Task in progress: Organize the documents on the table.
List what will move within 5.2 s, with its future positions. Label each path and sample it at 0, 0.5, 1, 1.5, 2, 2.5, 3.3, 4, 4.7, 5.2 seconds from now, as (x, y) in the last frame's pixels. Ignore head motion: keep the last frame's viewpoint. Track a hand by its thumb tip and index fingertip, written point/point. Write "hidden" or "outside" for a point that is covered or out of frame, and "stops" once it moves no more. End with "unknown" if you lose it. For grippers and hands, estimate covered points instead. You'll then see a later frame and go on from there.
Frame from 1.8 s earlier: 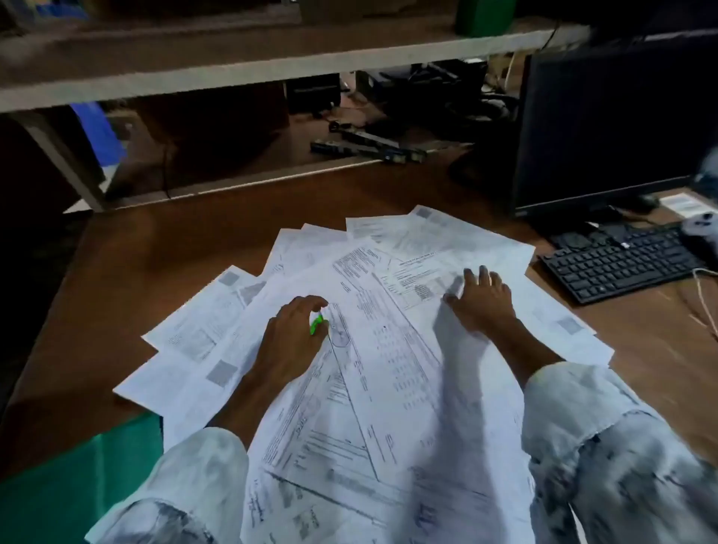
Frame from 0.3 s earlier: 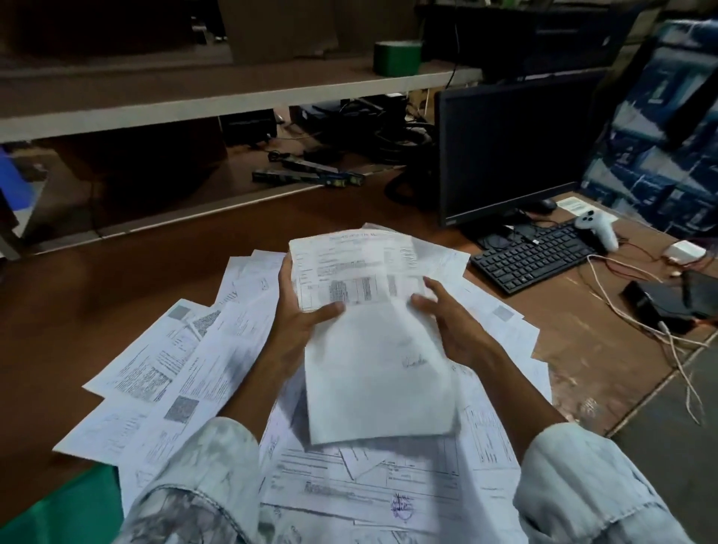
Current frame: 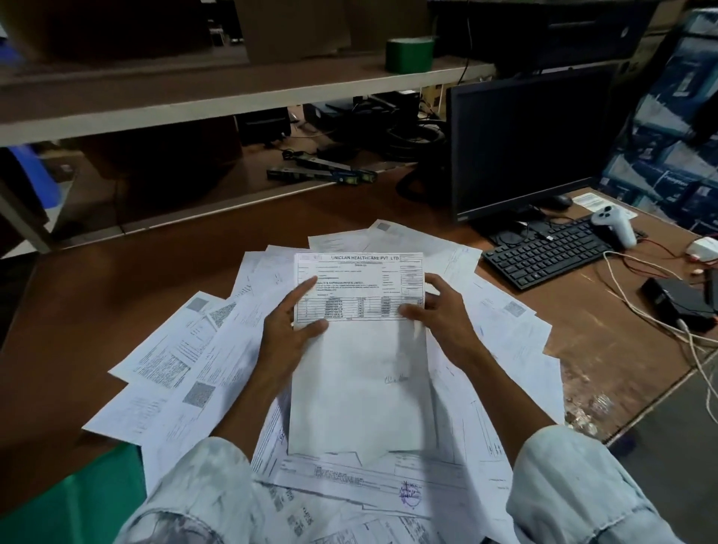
Uniclan Healthcare signed invoice: (361, 348) (342, 382) (340, 408) (323, 406) (325, 414) (343, 470) (330, 499) (332, 492) hidden hidden
landscape invoice with QR code and round stamp: (449, 393) (449, 393) (430, 395) (428, 434) (432, 472) (346, 519) (333, 513) (332, 513) (292, 527) hidden
invoice with large QR code and round logo: hidden hidden hidden hidden hidden (449, 444) (436, 433) (435, 405) (404, 478) (352, 476)
left hand: (329, 321)/(314, 280) (309, 357)/(304, 329) (308, 383)/(302, 355) (284, 396)/(278, 368) (279, 419)/(273, 390) (247, 405)/(273, 386) (281, 419)/(234, 376) (279, 418)/(252, 377) (282, 416)/(272, 389) (312, 441)/(267, 384)
right hand: (399, 310)/(408, 281) (417, 315)/(421, 315) (409, 335)/(435, 331) (426, 345)/(433, 341) (443, 340)/(432, 324) (380, 383)/(376, 374) (450, 404)/(419, 363) (457, 365)/(456, 342) (449, 364)/(441, 355) (357, 346)/(334, 342)

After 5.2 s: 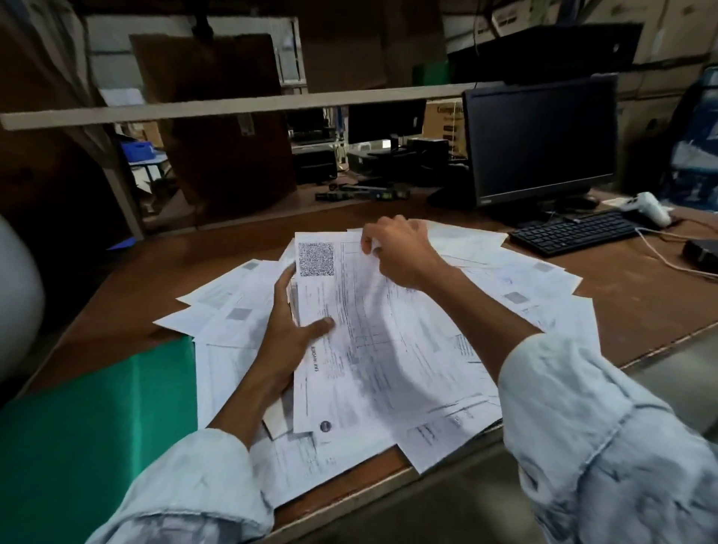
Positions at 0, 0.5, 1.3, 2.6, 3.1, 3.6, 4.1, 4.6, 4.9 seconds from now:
invoice with large QR code and round logo: (376, 331) (361, 331) (358, 328) (360, 335) (333, 410) (332, 410) (331, 412) (327, 409) (323, 406)
white portrait invoice with QR code: hidden (449, 311) (439, 280) (419, 273) (359, 316) (357, 319) (362, 319) (349, 314) (341, 311)
landscape invoice with two tables: hidden hidden hidden hidden (452, 316) (453, 316) (448, 309) (444, 305) (435, 300)
left hand: (341, 318)/(306, 267) (324, 316)/(311, 278) (323, 316)/(310, 278) (310, 297)/(314, 276) (328, 314)/(291, 268) (325, 315)/(294, 265) (326, 315)/(298, 265) (318, 316)/(291, 265) (309, 318)/(284, 268)
right hand: (384, 251)/(364, 246) (403, 272)/(409, 261) (476, 270)/(481, 234) (432, 293)/(423, 282) (427, 275)/(444, 261) (449, 304)/(466, 297) (440, 292)/(462, 282) (426, 300)/(454, 291) (418, 314)/(449, 298)

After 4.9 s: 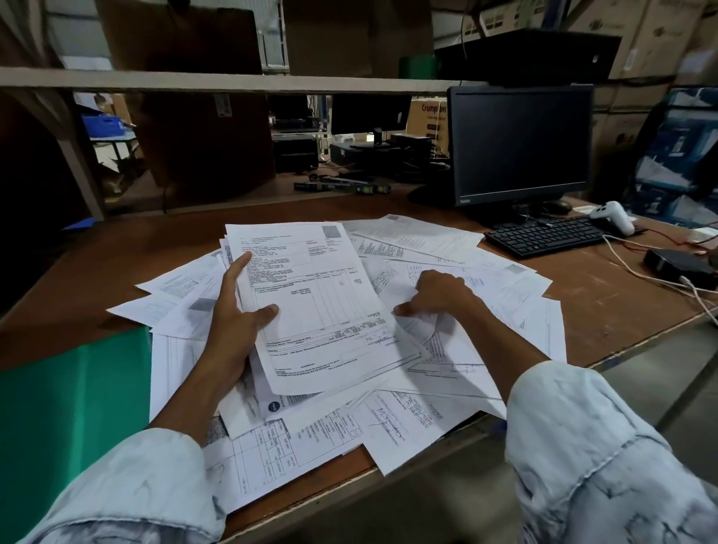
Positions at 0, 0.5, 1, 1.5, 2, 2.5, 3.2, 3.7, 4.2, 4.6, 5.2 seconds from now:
white portrait invoice with QR code: (312, 305) (317, 309) (311, 302) (316, 308) (318, 356) hidden hidden hidden hidden hidden hidden
landscape invoice with two tables: (409, 297) (415, 299) (435, 254) (431, 252) (326, 275) (322, 270) (323, 298) (331, 307) (329, 303) (325, 307) hidden
Shri Sai Distributors invoice: hidden hidden (462, 324) (462, 324) (462, 324) (462, 324) (462, 324) (448, 311) (458, 312) (471, 196) (340, 322)
left hand: (278, 311)/(253, 257) (282, 312)/(259, 257) (276, 311)/(253, 259) (280, 311)/(278, 271) (275, 271)/(277, 264) (281, 308)/(266, 260) (289, 312)/(276, 259) (295, 315)/(290, 273) (295, 316)/(288, 272) (292, 317)/(289, 272) (284, 292)/(291, 283)
right hand: (392, 311)/(423, 295) (393, 312)/(402, 280) (480, 255)/(485, 247) (468, 264)/(456, 250) (338, 315)/(343, 281) (404, 264)/(399, 267) (367, 280)/(371, 254) (443, 292)/(481, 277) (449, 306)/(454, 280) (488, 209)/(494, 185) (379, 292)/(370, 288)

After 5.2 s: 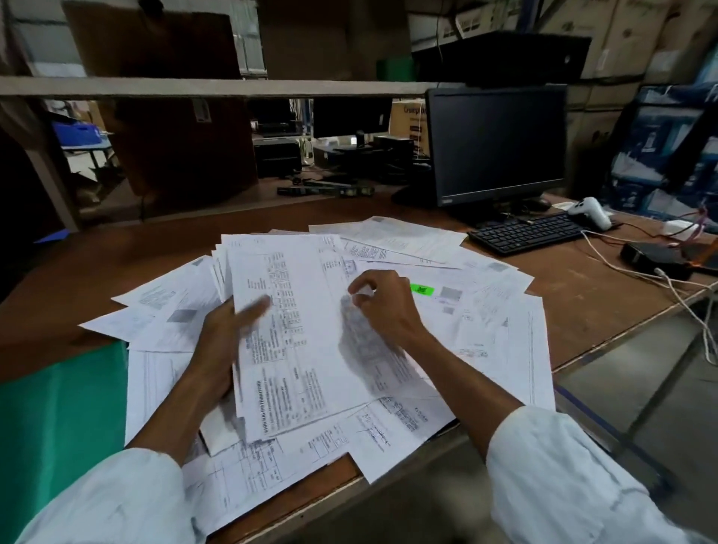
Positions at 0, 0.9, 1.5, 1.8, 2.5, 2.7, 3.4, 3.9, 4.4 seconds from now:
Shri Sai Distributors invoice: (314, 331) (303, 319) (309, 329) (311, 330) (305, 334) (304, 336) (297, 337) (296, 329) (299, 334)
off-white invoice with QR code: (406, 238) (409, 251) (429, 293) (437, 304) (433, 308) (433, 308) (427, 310) (417, 275) (362, 263)
left hand: (264, 299)/(272, 291) (270, 321)/(267, 292) (269, 322)/(266, 295) (272, 321)/(266, 287) (273, 320)/(236, 263) (274, 319)/(233, 261) (267, 323)/(257, 271) (267, 323)/(266, 281) (256, 292)/(271, 284)
right hand: (363, 296)/(353, 291) (384, 282)/(411, 274) (447, 278)/(462, 275) (445, 290)/(473, 291) (427, 304)/(458, 283) (420, 302)/(458, 300) (429, 310)/(456, 297) (443, 259)/(435, 253) (381, 270)/(379, 261)

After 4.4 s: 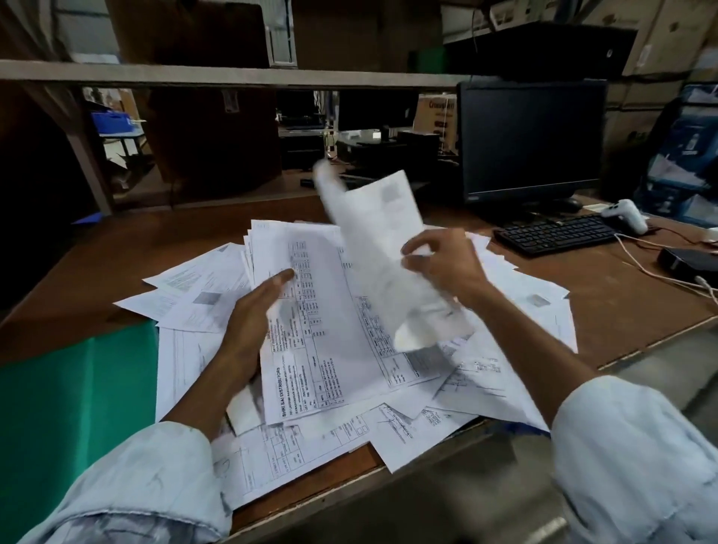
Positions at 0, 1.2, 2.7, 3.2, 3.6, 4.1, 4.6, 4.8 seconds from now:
Shri Sai Distributors invoice: (331, 320) (350, 398) hidden hidden hidden hidden hidden hidden
off-white invoice with QR code: (387, 256) (340, 310) (341, 393) hidden hidden hidden hidden hidden
white portrait invoice with QR code: hidden (434, 271) (331, 304) (330, 308) (332, 312) (331, 312) (331, 313) (334, 306)
document with green sticker: (429, 319) (429, 319) hidden (432, 317) (437, 288) (445, 303) (436, 292) (482, 235)
left hand: (282, 279)/(297, 272) (294, 307)/(299, 265) (270, 268)/(292, 282) (286, 306)/(276, 269) (288, 307)/(271, 267) (288, 307)/(269, 263) (291, 308)/(263, 251) (288, 311)/(295, 270)
right hand: (406, 263)/(405, 254) (459, 268)/(469, 265) (375, 303)/(370, 295) (433, 305)/(467, 285) (457, 290)/(456, 239) (484, 300)/(464, 242) (453, 316)/(444, 297) (487, 244)/(496, 212)

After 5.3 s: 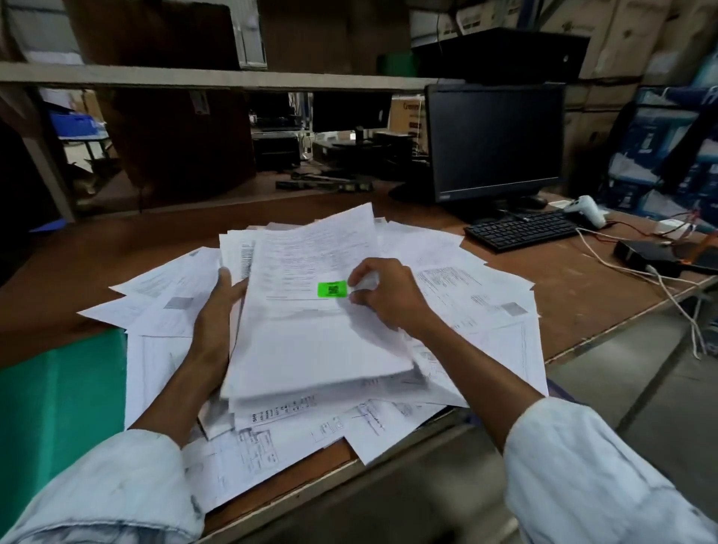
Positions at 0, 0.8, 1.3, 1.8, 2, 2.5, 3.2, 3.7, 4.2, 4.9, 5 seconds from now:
white portrait invoice with QR code: (471, 297) (444, 282) (426, 259) (371, 221) (326, 334) (302, 324) (318, 332) (311, 337) (296, 343) (294, 395) hidden
white portrait invoice with QR code: hidden hidden hidden (440, 320) (440, 320) (424, 329) (439, 328) (437, 330) (430, 316) (335, 311) (317, 328)
left hand: (239, 272)/(268, 273) (264, 302)/(247, 268) (266, 305)/(252, 260) (260, 296)/(266, 275) (239, 271)/(265, 275) (269, 308)/(238, 259) (268, 306)/(239, 258) (269, 307)/(240, 257) (270, 309)/(254, 255) (244, 272)/(271, 277) (262, 284)/(275, 284)
right hand: (352, 299)/(353, 288) (439, 319)/(484, 293) (455, 266)/(447, 248) (396, 250)/(392, 233) (367, 301)/(369, 283) (411, 306)/(445, 281) (424, 309)/(464, 303) (429, 320)/(474, 299) (437, 297)/(437, 278) (369, 296)/(368, 279) (356, 303)/(357, 283)

